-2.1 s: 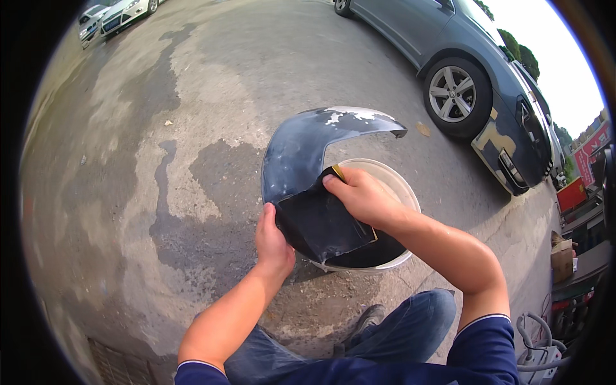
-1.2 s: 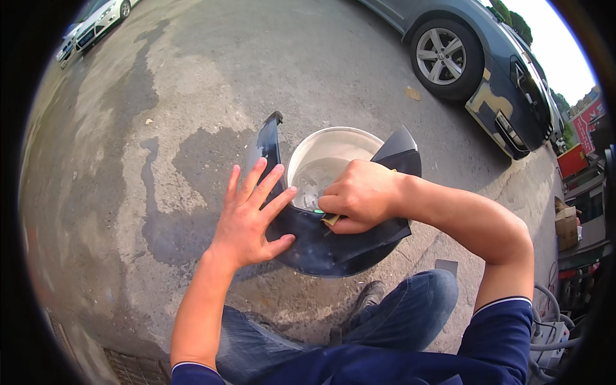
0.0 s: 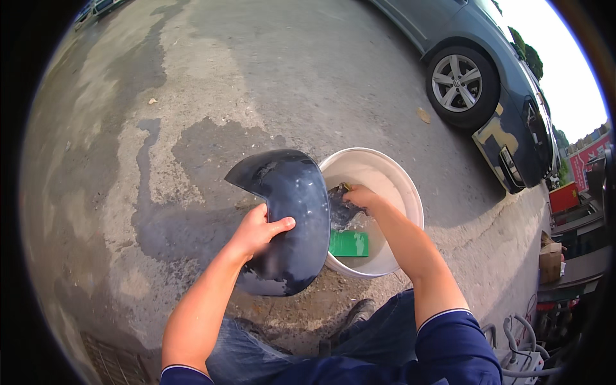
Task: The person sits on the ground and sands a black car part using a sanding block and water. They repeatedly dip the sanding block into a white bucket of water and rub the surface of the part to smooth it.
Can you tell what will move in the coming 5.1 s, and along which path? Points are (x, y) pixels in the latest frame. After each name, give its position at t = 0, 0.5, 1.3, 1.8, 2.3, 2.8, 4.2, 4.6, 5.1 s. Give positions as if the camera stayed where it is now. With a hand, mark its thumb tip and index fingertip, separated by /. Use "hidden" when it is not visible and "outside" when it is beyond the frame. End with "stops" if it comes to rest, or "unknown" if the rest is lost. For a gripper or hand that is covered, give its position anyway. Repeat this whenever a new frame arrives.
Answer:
black car mirror cover: (292, 217) (292, 213) (297, 206) (306, 217) (305, 211) (307, 212) (301, 212) (297, 210) (300, 207)
folded black sandpaper: (342, 204) (325, 220) (325, 212) (325, 189) (328, 185) (328, 186) (332, 194) (328, 228) (336, 226)
left hand: (295, 219)/(290, 210) (292, 213)/(288, 206) (294, 199)/(292, 212) (296, 199)/(294, 213) (299, 201)/(287, 216) (302, 201)/(291, 215) (294, 199)/(280, 214) (289, 200)/(280, 215) (295, 195)/(283, 213)
right hand: (343, 200)/(340, 197) (335, 243)/(320, 207) (316, 241)/(319, 192) (315, 227)/(318, 180) (322, 220)/(323, 179) (319, 222)/(323, 180) (321, 220)/(333, 178) (316, 238)/(327, 193) (316, 265)/(314, 218)

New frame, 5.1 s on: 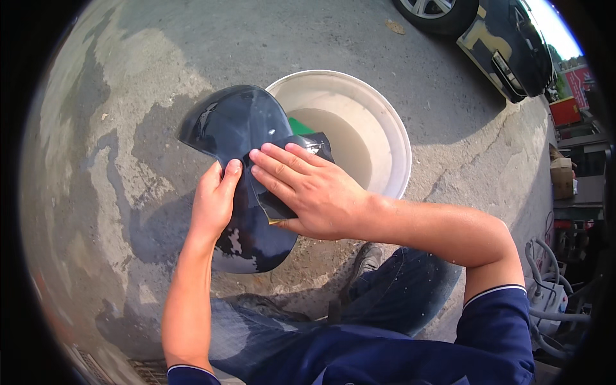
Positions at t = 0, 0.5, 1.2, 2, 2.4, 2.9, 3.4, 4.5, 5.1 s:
black car mirror cover: (245, 168) (253, 174) (250, 170) (251, 177) (250, 183) (242, 189) (249, 186) stops
folded black sandpaper: (289, 181) (317, 205) (308, 183) (306, 206) (310, 148) (295, 162) (314, 200) (326, 207) (317, 195)
left hand: (234, 157)/(229, 182) (235, 156)/(229, 182) (238, 159)/(230, 183) (232, 159)/(233, 177) (232, 152)/(239, 152) (233, 163)/(236, 158) (237, 161)/(238, 160) (234, 163)/(236, 157) (234, 160)/(238, 154)
right hand: (277, 234)/(258, 179) (295, 249)/(269, 207) (285, 229)/(262, 189) (292, 256)/(262, 223) (283, 188)/(270, 149) (282, 218)/(258, 177) (308, 237)/(272, 214) (323, 244)/(286, 215) (312, 234)/(282, 202)

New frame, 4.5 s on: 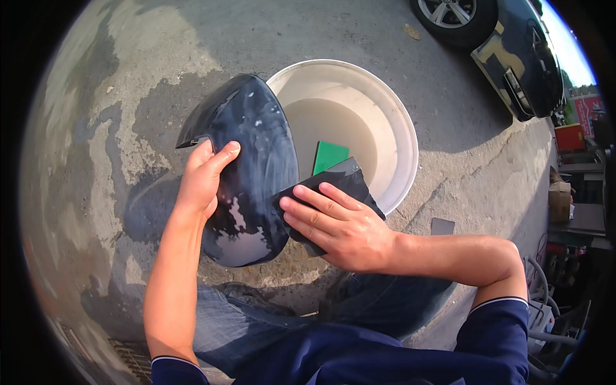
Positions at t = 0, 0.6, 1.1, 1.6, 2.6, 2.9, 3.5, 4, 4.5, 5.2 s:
black car mirror cover: (248, 167) (249, 168) (243, 166) (250, 168) (249, 168) (248, 172) (238, 171) (246, 167) (244, 151) (239, 148)
folded black sandpaper: (327, 197) (320, 184) (299, 175) (317, 208) (311, 171) (330, 109) (334, 138) (314, 126) (351, 125) (332, 120)
left hand: (237, 143)/(240, 138) (237, 140)/(242, 135) (242, 139)/(243, 137) (242, 138)/(245, 138) (240, 143)/(244, 137) (236, 152)/(240, 142) (221, 151)/(231, 150) (234, 145)/(246, 150) (242, 168)/(242, 145) (238, 183)/(233, 161)
right hand: (320, 235)/(285, 201) (310, 224)/(282, 188) (297, 229)/(261, 197) (303, 246)/(266, 215) (296, 208)/(276, 173) (316, 101)/(323, 105) (333, 123)/(323, 117) (317, 85)/(299, 71) (376, 113)/(372, 78) (354, 125)/(359, 112)

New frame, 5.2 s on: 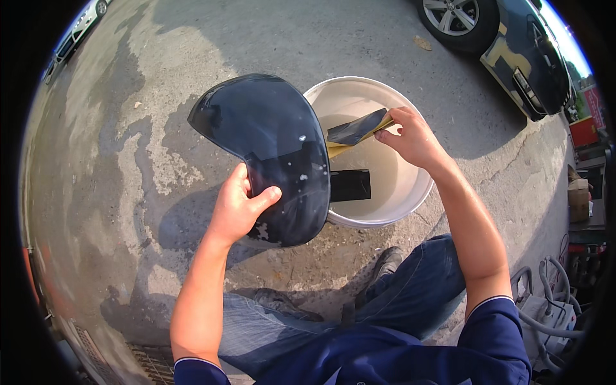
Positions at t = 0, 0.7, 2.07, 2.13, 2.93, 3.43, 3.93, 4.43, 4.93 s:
black car mirror cover: (279, 156) (261, 193) (247, 153) (247, 153) (247, 153) (247, 153) (247, 153) (257, 187) (278, 184)
folded black sandpaper: (358, 132) (334, 156) (268, 177) (262, 177) (248, 190) (260, 192) (303, 132) (330, 136) (351, 184)
green sanding block: (349, 185) (349, 185) (302, 159) (298, 163) (295, 173) (286, 171) (316, 126) (342, 130) (355, 172)
left hand: (277, 188)/(271, 169) (243, 172)/(246, 178) (273, 167)/(299, 146) (268, 164)/(295, 149) (271, 194)/(292, 158) (218, 174)/(284, 150) (213, 158)/(218, 157) (226, 167)/(234, 173) (274, 167)/(266, 173)
right hand: (378, 135)/(382, 124) (357, 144)/(347, 134) (308, 206)/(320, 171) (306, 211)/(314, 171) (298, 213)/(295, 154) (279, 223)/(290, 146) (319, 148)/(318, 114) (344, 151)/(347, 118) (370, 184)/(351, 157)

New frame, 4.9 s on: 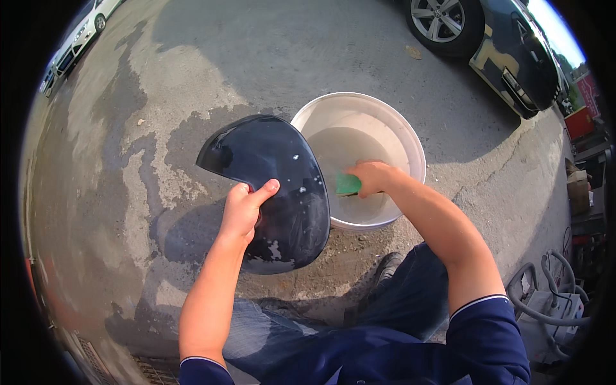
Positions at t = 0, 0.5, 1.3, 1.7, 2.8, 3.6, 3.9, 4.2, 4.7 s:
black car mirror cover: (279, 191) (274, 195) (287, 170) (293, 172) (291, 171) (289, 173) (297, 187) (282, 184) (292, 186)
folded black sandpaper: (346, 194) (307, 182) (288, 140) (283, 137) (306, 170) (304, 183) (282, 131) (307, 190) (282, 143)
green sanding block: (349, 183) (324, 173) (305, 131) (300, 132) (326, 163) (324, 173) (300, 126) (326, 180) (299, 135)
left hand: (274, 180)/(266, 186) (283, 181)/(278, 183) (288, 192)/(281, 180) (287, 188)/(282, 179) (289, 188)/(282, 178) (292, 186)/(285, 177) (292, 186)/(293, 181) (295, 188)/(297, 185) (298, 182)/(299, 182)
right hand: (364, 193)/(345, 169) (327, 201)/(319, 158) (304, 164)/(302, 131) (302, 154)/(306, 127) (323, 179)/(322, 147) (319, 192)/(315, 156) (293, 145)/(302, 117) (319, 198)/(311, 159) (308, 172)/(305, 136)

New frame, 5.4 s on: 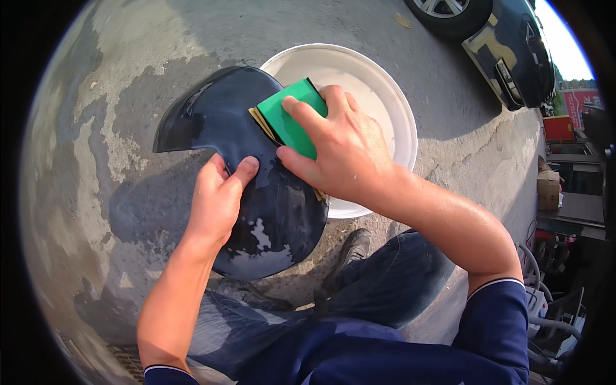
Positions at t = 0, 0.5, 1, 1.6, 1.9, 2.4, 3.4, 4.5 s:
folded black sandpaper: (268, 129) (263, 129) (284, 182) (267, 137) (254, 91) (274, 180) (264, 110) (279, 127)
green sanding block: (294, 119) (290, 120) (314, 168) (294, 128) (282, 82) (305, 169) (291, 113) (288, 90)
left hand: (253, 157)/(255, 150) (246, 158)/(250, 150) (245, 159)/(249, 150) (246, 159)/(251, 151) (249, 156)/(253, 149) (247, 157)/(251, 151) (237, 166)/(242, 152) (238, 173)/(243, 157)
right hand: (289, 153)/(290, 101) (287, 164)/(289, 116) (302, 190)/(297, 141) (292, 171)/(290, 120) (272, 126)/(276, 79) (304, 212)/(295, 160) (278, 145)/(292, 101) (272, 119)/(286, 83)

